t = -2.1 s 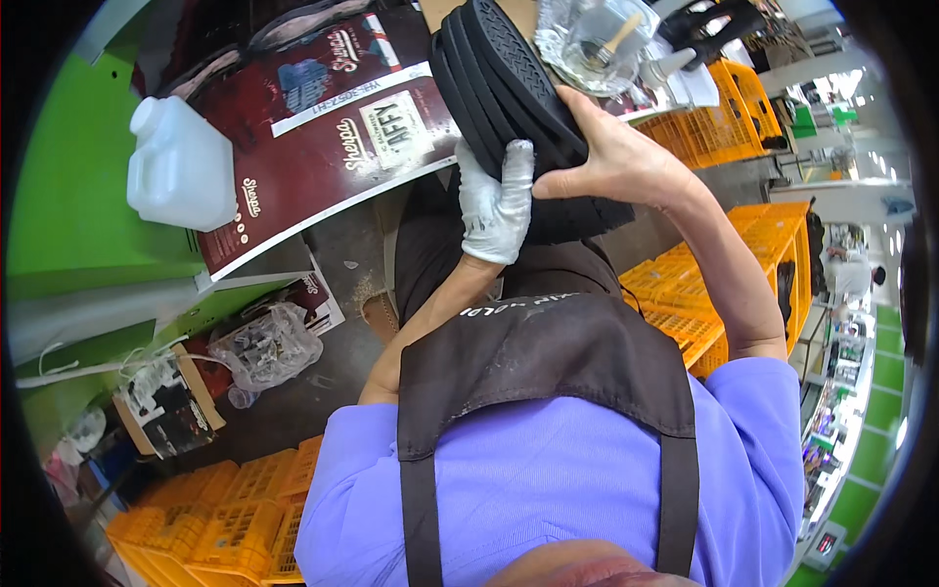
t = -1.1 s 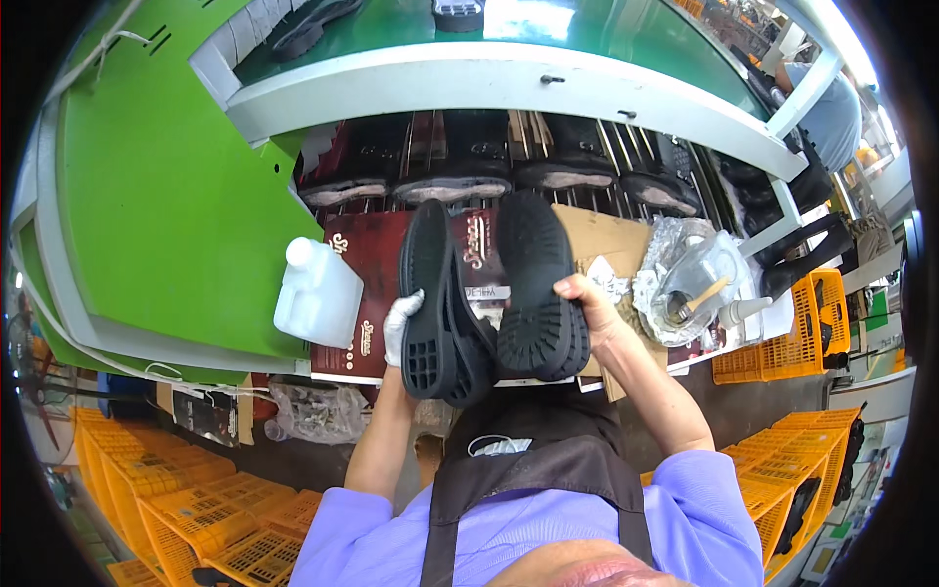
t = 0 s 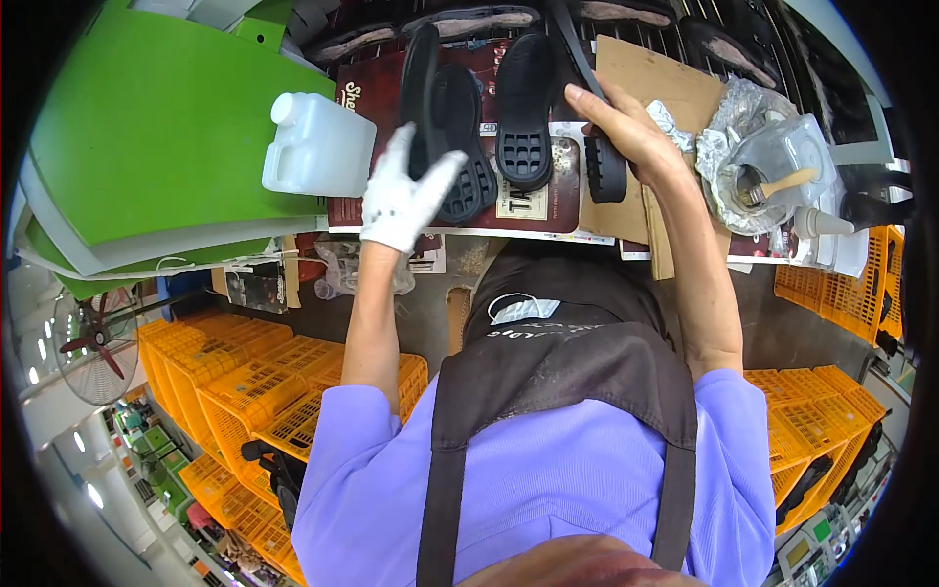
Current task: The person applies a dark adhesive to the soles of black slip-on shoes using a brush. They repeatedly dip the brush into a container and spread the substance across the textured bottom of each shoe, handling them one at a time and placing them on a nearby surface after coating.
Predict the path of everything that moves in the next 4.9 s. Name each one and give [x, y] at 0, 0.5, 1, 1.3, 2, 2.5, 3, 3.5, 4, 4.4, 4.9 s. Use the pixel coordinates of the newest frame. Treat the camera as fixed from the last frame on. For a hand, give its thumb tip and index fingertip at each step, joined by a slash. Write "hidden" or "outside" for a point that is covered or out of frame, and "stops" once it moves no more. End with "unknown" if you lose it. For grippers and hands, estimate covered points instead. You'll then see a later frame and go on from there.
black rubber shoe sole: [590, 103] [597, 149] [656, 169] [654, 174] [665, 170] [667, 152] [613, 110] [604, 129] [599, 141] [597, 141] [606, 140]
wooden-handled glue brush: [778, 185] [777, 199] [776, 214] [780, 205] [778, 226] [771, 224] [791, 228] [754, 197] [670, 167] [726, 152] [653, 170]
left hand: [460, 167]/[411, 135] [580, 165]/[608, 160] [611, 148]/[665, 169] [613, 155]/[663, 176] [627, 153]/[673, 174] [642, 157]/[670, 164] [666, 160]/[641, 95] [677, 162]/[657, 86] [661, 157]/[633, 92] [666, 159]/[647, 98] [638, 133]/[629, 97]
right hand: [570, 99]/[586, 81] [770, 165]/[787, 137] [770, 212]/[767, 208] [775, 198]/[773, 199] [769, 209]/[767, 216] [763, 225]/[763, 218] [790, 220]/[785, 220] [779, 214]/[766, 196] [686, 174]/[673, 162] [736, 152]/[724, 144] [664, 170]/[649, 160]

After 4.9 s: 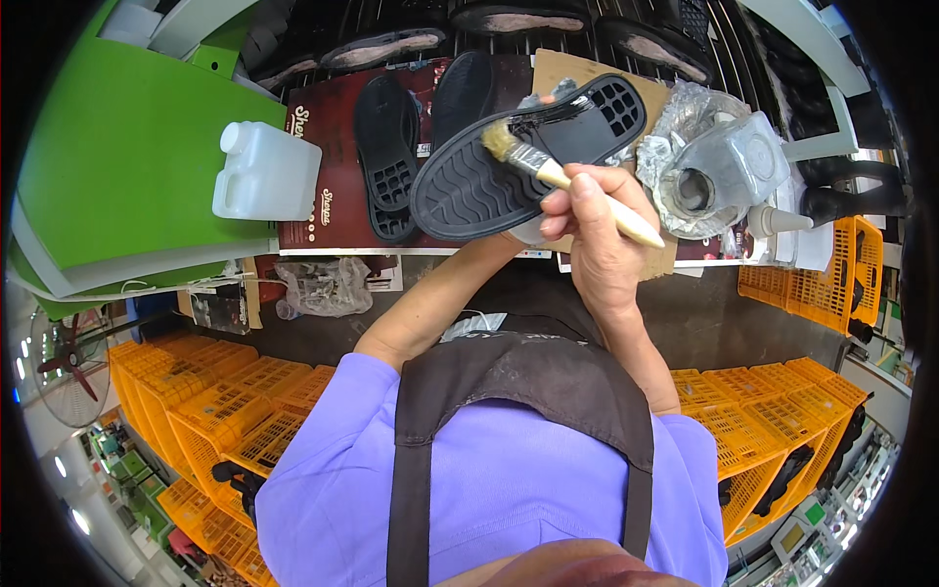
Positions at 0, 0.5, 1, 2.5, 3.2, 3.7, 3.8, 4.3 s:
black rubber shoe sole: [528, 156] [541, 165] [564, 170] [473, 139] [493, 203] [500, 245] [497, 248] [474, 219]
wooden-handled glue brush: [569, 182] [547, 191] [622, 131] [529, 197] [514, 239] [503, 253] [510, 252] [620, 197]
left hand: [559, 145]/[554, 110] [567, 203]/[559, 209] [569, 266]/[590, 229] [423, 115]/[481, 106] [496, 208]/[510, 179] [495, 241]/[518, 251] [493, 245]/[513, 255] [452, 166]/[498, 206]
right hand: [581, 181]/[566, 172] [557, 190]/[543, 184] [633, 127]/[615, 120] [529, 191]/[518, 190] [522, 239]/[511, 230] [528, 266]/[511, 248] [530, 265]/[514, 250] [627, 220]/[614, 207]

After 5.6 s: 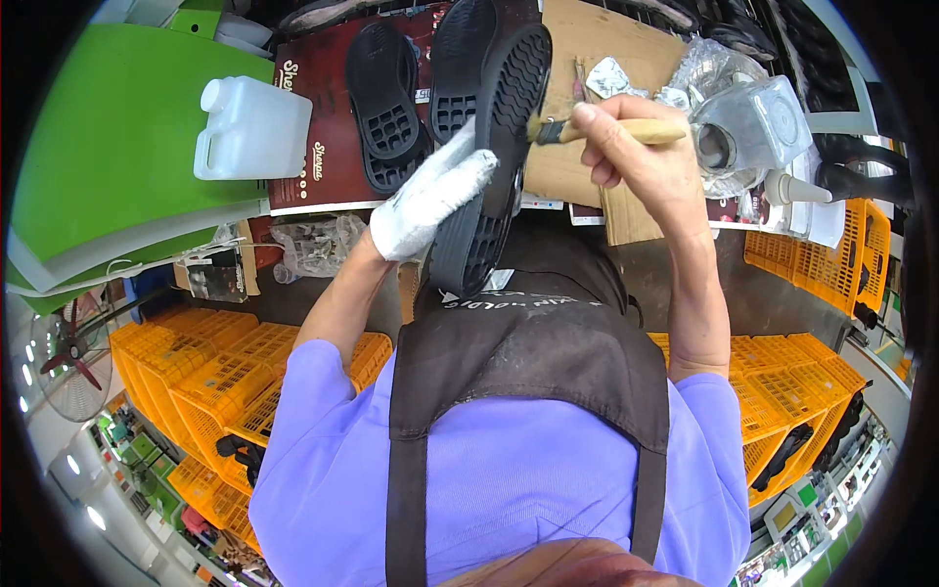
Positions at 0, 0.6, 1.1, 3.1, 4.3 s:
black rubber shoe sole: [496, 158] [470, 156] [478, 153] [455, 145] [465, 158]
wooden-handled glue brush: [605, 131] [522, 222] [557, 158] [487, 202] [576, 84]
left hand: [482, 162]/[499, 129] [415, 122]/[478, 130] [430, 145]/[476, 137] [403, 133]/[445, 126] [413, 137]/[460, 138]
right hand: [579, 115]/[579, 135] [539, 241]/[516, 221] [550, 166]/[544, 151] [502, 209]/[484, 189] [573, 99]/[561, 81]

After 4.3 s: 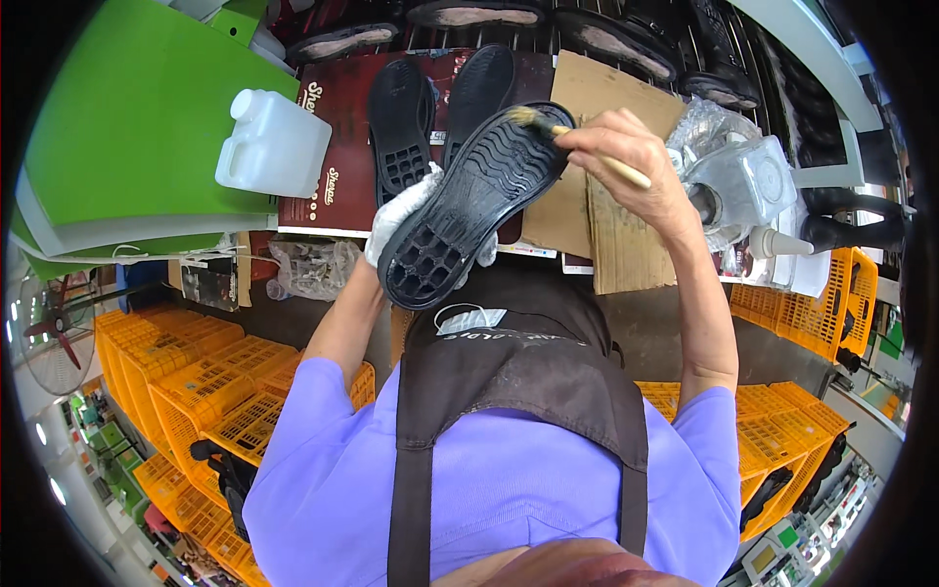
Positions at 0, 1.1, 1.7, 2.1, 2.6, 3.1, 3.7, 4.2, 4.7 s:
black rubber shoe sole: [478, 91] [478, 91] [478, 91] [493, 83] [515, 88] [479, 97] [516, 127] [560, 138] [530, 131]
wooden-handled glue brush: [581, 145] [687, 186] [688, 229] [735, 229] [720, 218] [730, 242] [722, 248] [708, 262] [706, 247]
right hand: [576, 159]/[568, 142] [709, 190]/[692, 184] [701, 224]/[688, 213] [730, 216]/[726, 218] [710, 206]/[711, 210] [732, 228]/[728, 225] [720, 239]/[718, 233] [710, 259]/[710, 251] [714, 269]/[713, 242]

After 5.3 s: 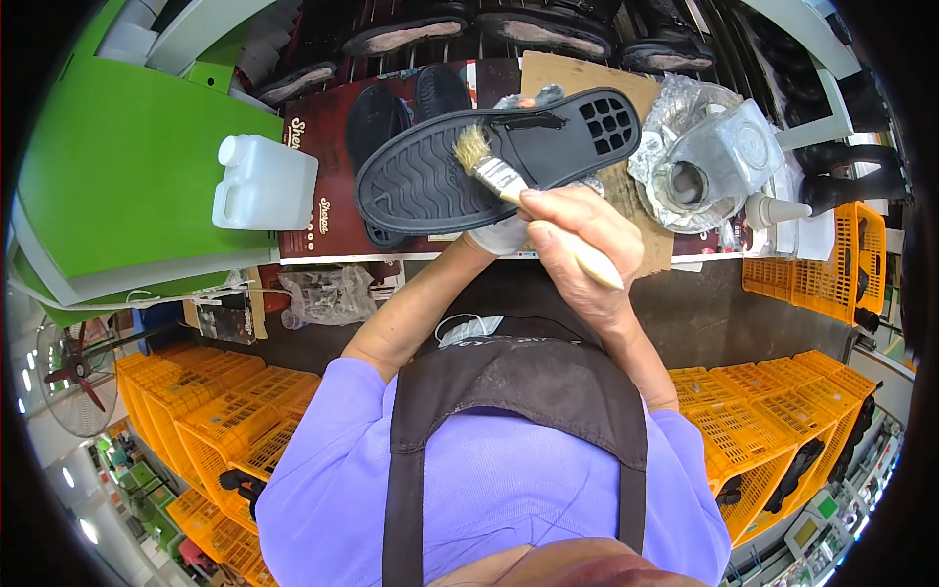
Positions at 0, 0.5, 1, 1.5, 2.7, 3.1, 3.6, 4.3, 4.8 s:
black rubber shoe sole: [496, 161] [490, 161] [495, 161] [509, 164] [491, 186] [464, 194] [456, 189] [435, 163] [442, 188]
wooden-handled glue brush: [534, 205] [634, 166] [561, 192] [507, 213] [565, 105] [545, 133] [516, 181] [477, 228] [471, 251]
left hand: [549, 159]/[534, 105] [580, 182]/[580, 133] [561, 173]/[535, 112] [522, 151]/[544, 130] [467, 247]/[504, 196] [409, 196]/[477, 184] [403, 154]/[467, 150] [401, 124]/[447, 111] [424, 154]/[463, 134]
right hand: [536, 222]/[539, 195] [632, 174]/[634, 154] [554, 201]/[559, 176] [497, 223]/[497, 197] [555, 112]/[554, 86] [536, 141]/[527, 118] [507, 191]/[496, 172] [473, 244]/[458, 223] [478, 269]/[455, 249]

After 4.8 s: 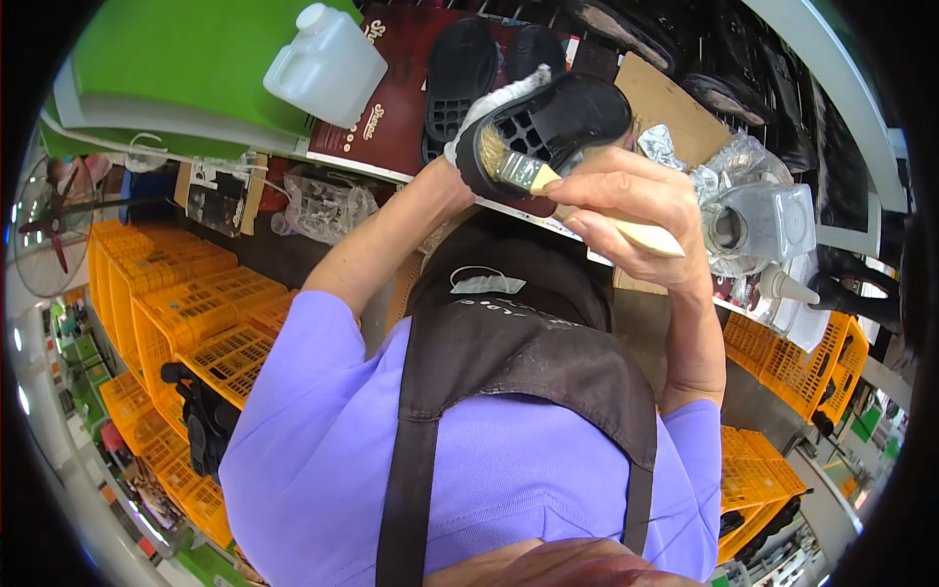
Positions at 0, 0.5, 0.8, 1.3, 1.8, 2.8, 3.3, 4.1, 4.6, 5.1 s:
black rubber shoe sole: [540, 132] [537, 179] [538, 187] [538, 149] [549, 180] [548, 159] [541, 168] [539, 154] [525, 152] [524, 146]
wooden-handled glue brush: [575, 198] [570, 195] [577, 196] [682, 180] [653, 177] [669, 147] [661, 146] [605, 161] [561, 209] [551, 208]
left hand: [540, 94]/[582, 94] [550, 204]/[573, 188] [532, 179]/[558, 185] [511, 83]/[564, 126] [524, 99]/[574, 146] [516, 126]/[561, 143] [510, 131]/[563, 161] [501, 118]/[548, 136] [481, 94]/[545, 126] [489, 91]/[552, 117]
right hand: [573, 218]/[562, 190] [589, 226]/[564, 208] [608, 227]/[577, 214] [684, 219]/[675, 192] [655, 203]/[651, 182] [657, 158]/[656, 140] [653, 153]/[651, 136] [621, 155]/[602, 154] [570, 228]/[560, 217] [554, 234]/[541, 215]

